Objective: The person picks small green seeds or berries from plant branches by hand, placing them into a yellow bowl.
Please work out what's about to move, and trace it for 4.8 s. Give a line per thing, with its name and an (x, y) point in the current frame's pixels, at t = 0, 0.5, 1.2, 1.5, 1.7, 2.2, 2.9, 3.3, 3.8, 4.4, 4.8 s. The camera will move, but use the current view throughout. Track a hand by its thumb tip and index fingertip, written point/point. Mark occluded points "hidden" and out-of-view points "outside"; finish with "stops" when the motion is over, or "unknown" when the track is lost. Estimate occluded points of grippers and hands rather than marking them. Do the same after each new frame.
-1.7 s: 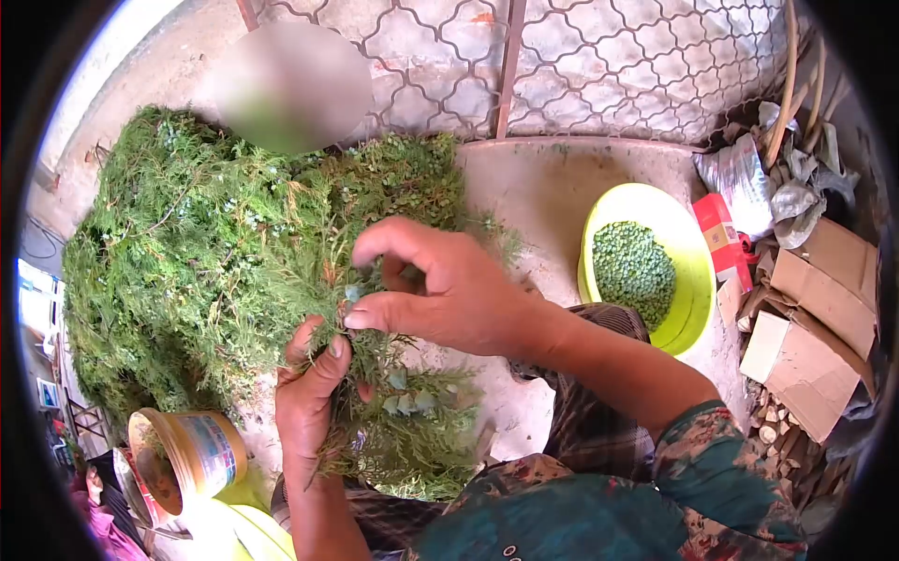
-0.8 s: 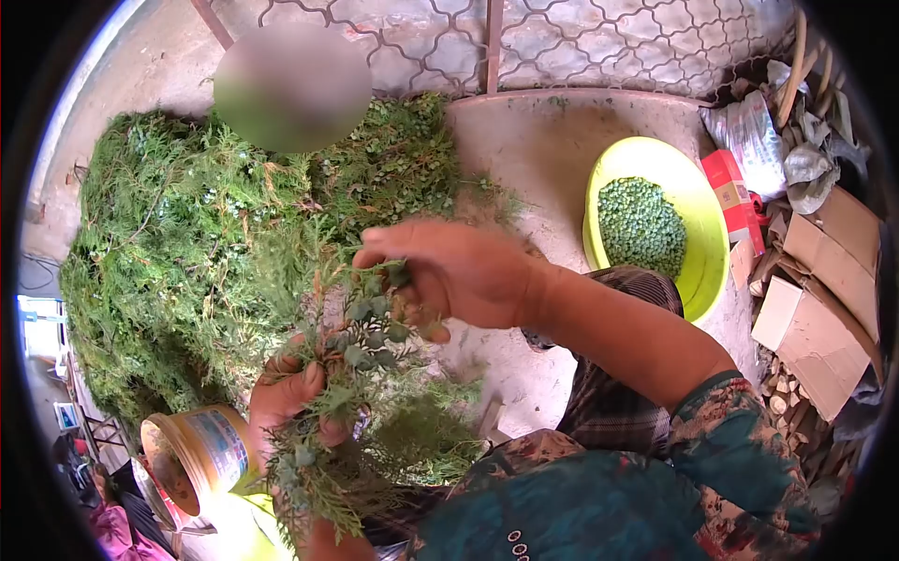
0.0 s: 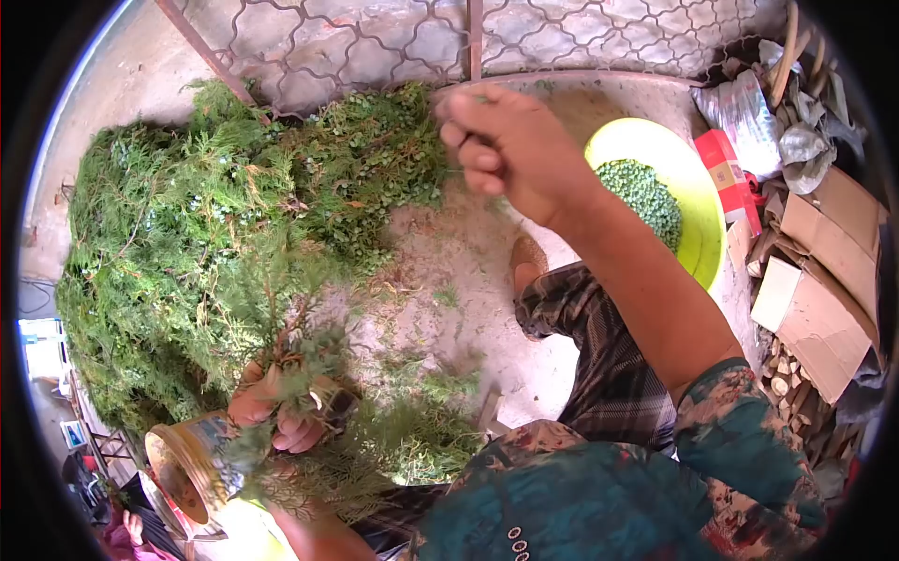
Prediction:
green cypress branch: (292, 381) (298, 378) (278, 387) (305, 389) (313, 390) (323, 373) (326, 391) (321, 381) (313, 372) (312, 375) (248, 405)
handful of green berries: (391, 252) (404, 236) hidden hidden hidden hidden hidden hidden hidden hidden hidden
handful of green berries: hidden hidden hidden hidden hidden hidden hidden hidden (368, 331) (356, 309) (415, 185)
left hand: (254, 396)/(279, 428) (237, 386)/(263, 399) (240, 430)/(264, 424) (249, 421)/(292, 442) (281, 383)/(321, 358) (294, 358)/(324, 341) (336, 376)/(380, 370) (288, 355)/(341, 343) (268, 381)/(305, 379) (267, 363)/(285, 362) (207, 369)/(212, 338)
right hand: (448, 128)/(440, 142) (409, 194)/(389, 224) (655, 105)/(664, 88) (418, 312)/(412, 264) (360, 347)/(357, 290) (364, 344)/(360, 301) (350, 355)/(333, 351) (342, 339)/(333, 333) (343, 289)/(331, 317) (339, 353)/(325, 305) (381, 230)/(377, 220)

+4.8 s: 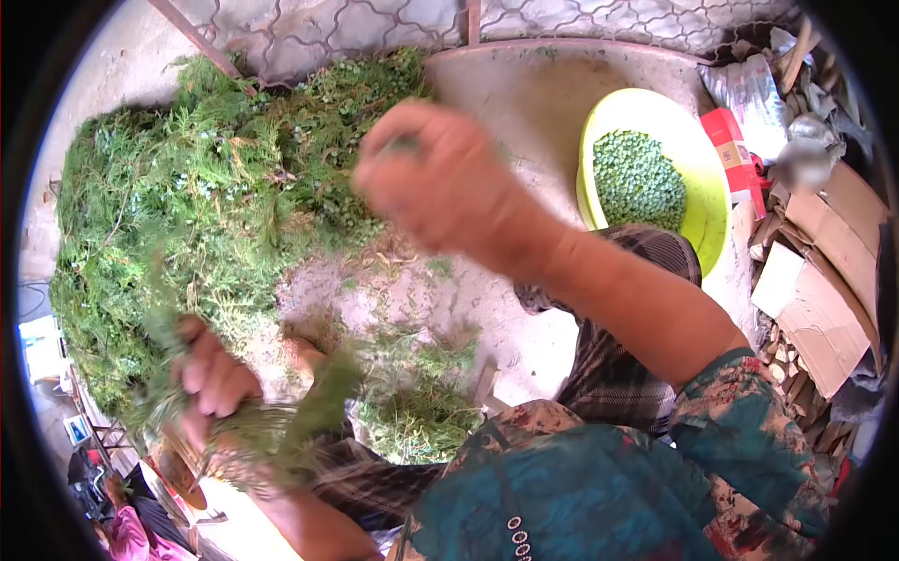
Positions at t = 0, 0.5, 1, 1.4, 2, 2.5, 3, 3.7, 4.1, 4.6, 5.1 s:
green cypress branch: (225, 400) (286, 357) (312, 306) (299, 306) (303, 320) (278, 330) (273, 332) (264, 323) (285, 328) (257, 373) (255, 397)
handful of green berries: (400, 146) (390, 183) (362, 239) (356, 270) (370, 302) hidden hidden hidden hidden hidden hidden
handful of green berries: hidden hidden hidden hidden hidden hidden hidden (405, 184) (359, 309) (403, 221) hidden
left hand: (180, 364)/(184, 329) (244, 319)/(252, 303) (328, 291)/(300, 261) (301, 281)/(284, 264) (287, 271)/(294, 278) (240, 281)/(261, 286) (255, 289)/(253, 280) (251, 301)/(247, 294) (270, 299)/(264, 291) (163, 320)/(169, 311) (166, 378)/(168, 376)
right hand: (361, 199)/(357, 187) (417, 113)/(350, 153) (359, 181)/(321, 212) (346, 225)/(322, 249) (333, 274)/(328, 272) (683, 162)/(692, 149) (329, 376)/(305, 332) (388, 190)/(387, 185) (322, 340)/(315, 312) (379, 161)/(394, 207) (333, 310)/(350, 319)

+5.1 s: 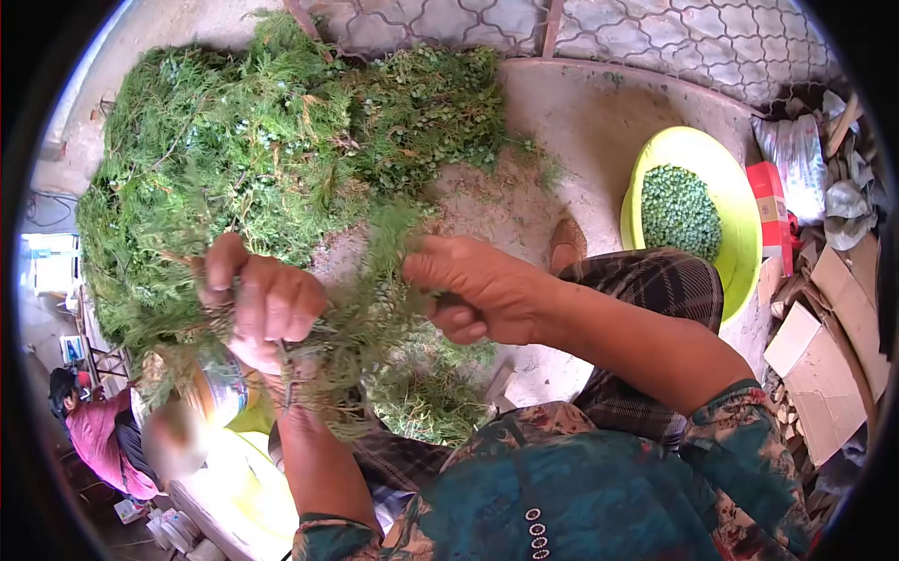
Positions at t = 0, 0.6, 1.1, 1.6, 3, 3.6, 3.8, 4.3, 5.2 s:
green cypress branch: (309, 323) (367, 258) (369, 265) (351, 282) (377, 288) (366, 284) (377, 284) (374, 291) (367, 284)
handful of green berries: hidden hidden hidden (498, 221) hidden hidden hidden hidden (542, 174)
left hand: (215, 285)/(222, 281) (378, 262)/(368, 228) (362, 251)/(354, 275) (315, 289)/(341, 279) (354, 288)/(369, 287) (358, 280)/(382, 273) (365, 279)/(388, 268) (364, 288)/(375, 280) (376, 279)/(383, 273)
right hand: (406, 257)/(415, 273) (424, 234)/(404, 212) (413, 266)/(410, 246) (468, 174)/(477, 208) (428, 239)/(441, 237) (462, 202)/(461, 198) (435, 283)/(430, 237) (430, 280)/(422, 277) (542, 159)/(541, 166)

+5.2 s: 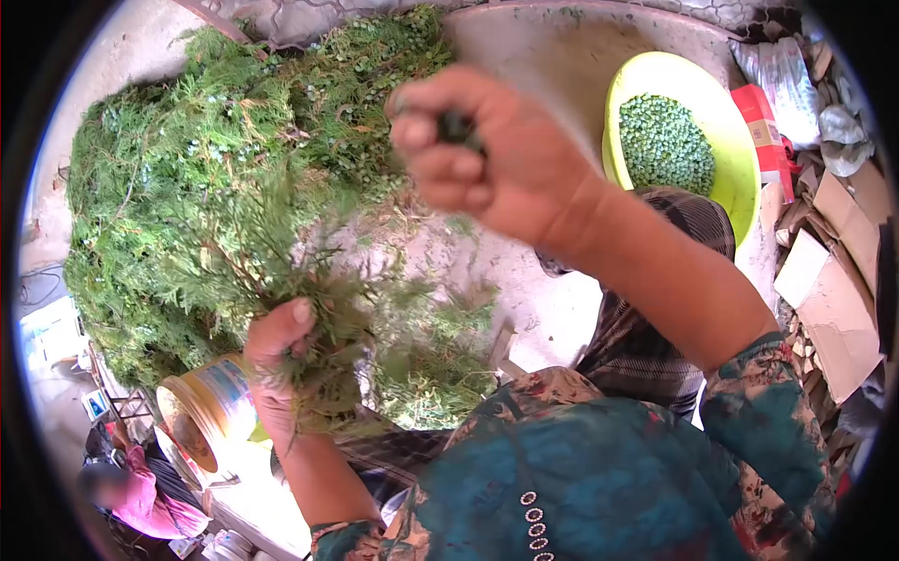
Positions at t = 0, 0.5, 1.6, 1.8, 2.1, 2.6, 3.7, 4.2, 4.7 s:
handful of green berries: (455, 128) hidden hidden hidden (572, 87) (509, 170) (523, 164) (528, 150) (523, 150)
left hand: (305, 290)/(321, 277) (320, 287)/(308, 277) (278, 379)/(276, 383) (258, 316)/(261, 318) (348, 222)/(353, 223) (392, 207)/(389, 202) (487, 104)/(488, 92) (492, 98)/(486, 86) (485, 114)/(483, 110)
right hand: (450, 109)/(452, 118) (523, 14)/(496, 33) outside outside (569, 62)/(552, 68) (502, 154)/(495, 162) (518, 148)/(512, 155) (526, 130)/(518, 141) (521, 128)/(511, 136)

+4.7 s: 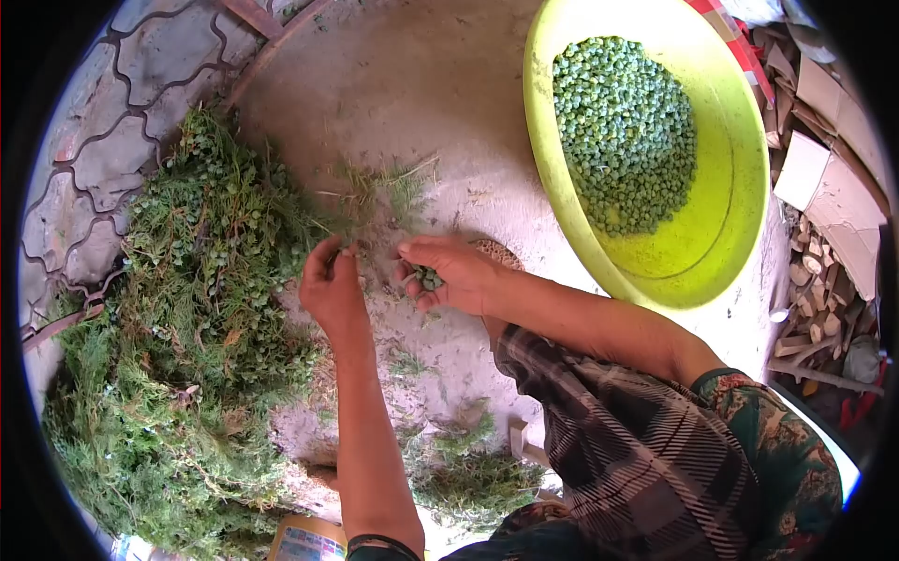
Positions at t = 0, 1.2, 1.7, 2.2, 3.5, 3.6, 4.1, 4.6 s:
handful of green berries: (427, 278) (423, 294) (431, 288) hidden (440, 292) (440, 293) hidden hidden
small cypress sprig: (312, 224) (330, 240) (346, 242) (347, 256) (336, 261) (336, 261) hidden hidden
left hand: (345, 249)/(340, 239) (350, 261)/(348, 255) (345, 246)/(340, 233) (350, 277)/(347, 259) (306, 289)/(296, 286) (306, 291)/(299, 288) (349, 296)/(341, 282) (349, 293)/(341, 283)
right hand: (406, 246)/(399, 261) (391, 270)/(402, 286) (400, 265)/(414, 277) (372, 266)/(371, 263) (411, 266)/(425, 280) (411, 268)/(426, 282) (386, 307)/(393, 308) (381, 303)/(388, 308)

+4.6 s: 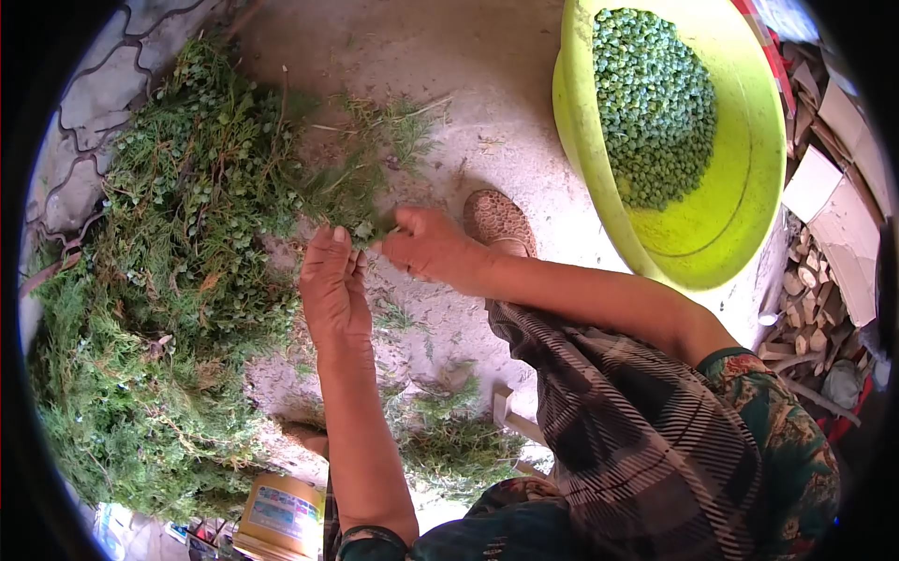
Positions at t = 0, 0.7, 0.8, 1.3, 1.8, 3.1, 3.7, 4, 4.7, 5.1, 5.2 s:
small cypress sprig: (360, 234) (356, 242) (358, 245) (363, 229) (377, 218) hidden hidden hidden hidden hidden hidden
green cypress branch with berries: hidden hidden hidden hidden hidden (183, 318) outside outside outside stops
left hand: (340, 232)/(332, 223) (340, 231)/(335, 244) (339, 234)/(334, 243) (344, 220)/(347, 214) (355, 218)/(343, 221) (121, 317)/(125, 299) unknown
right hand: (376, 245)/(382, 252) (364, 238)/(373, 222) (365, 248)/(373, 228) (388, 287)/(400, 296) (376, 242)/(378, 248) (618, 104)/(622, 53) unknown

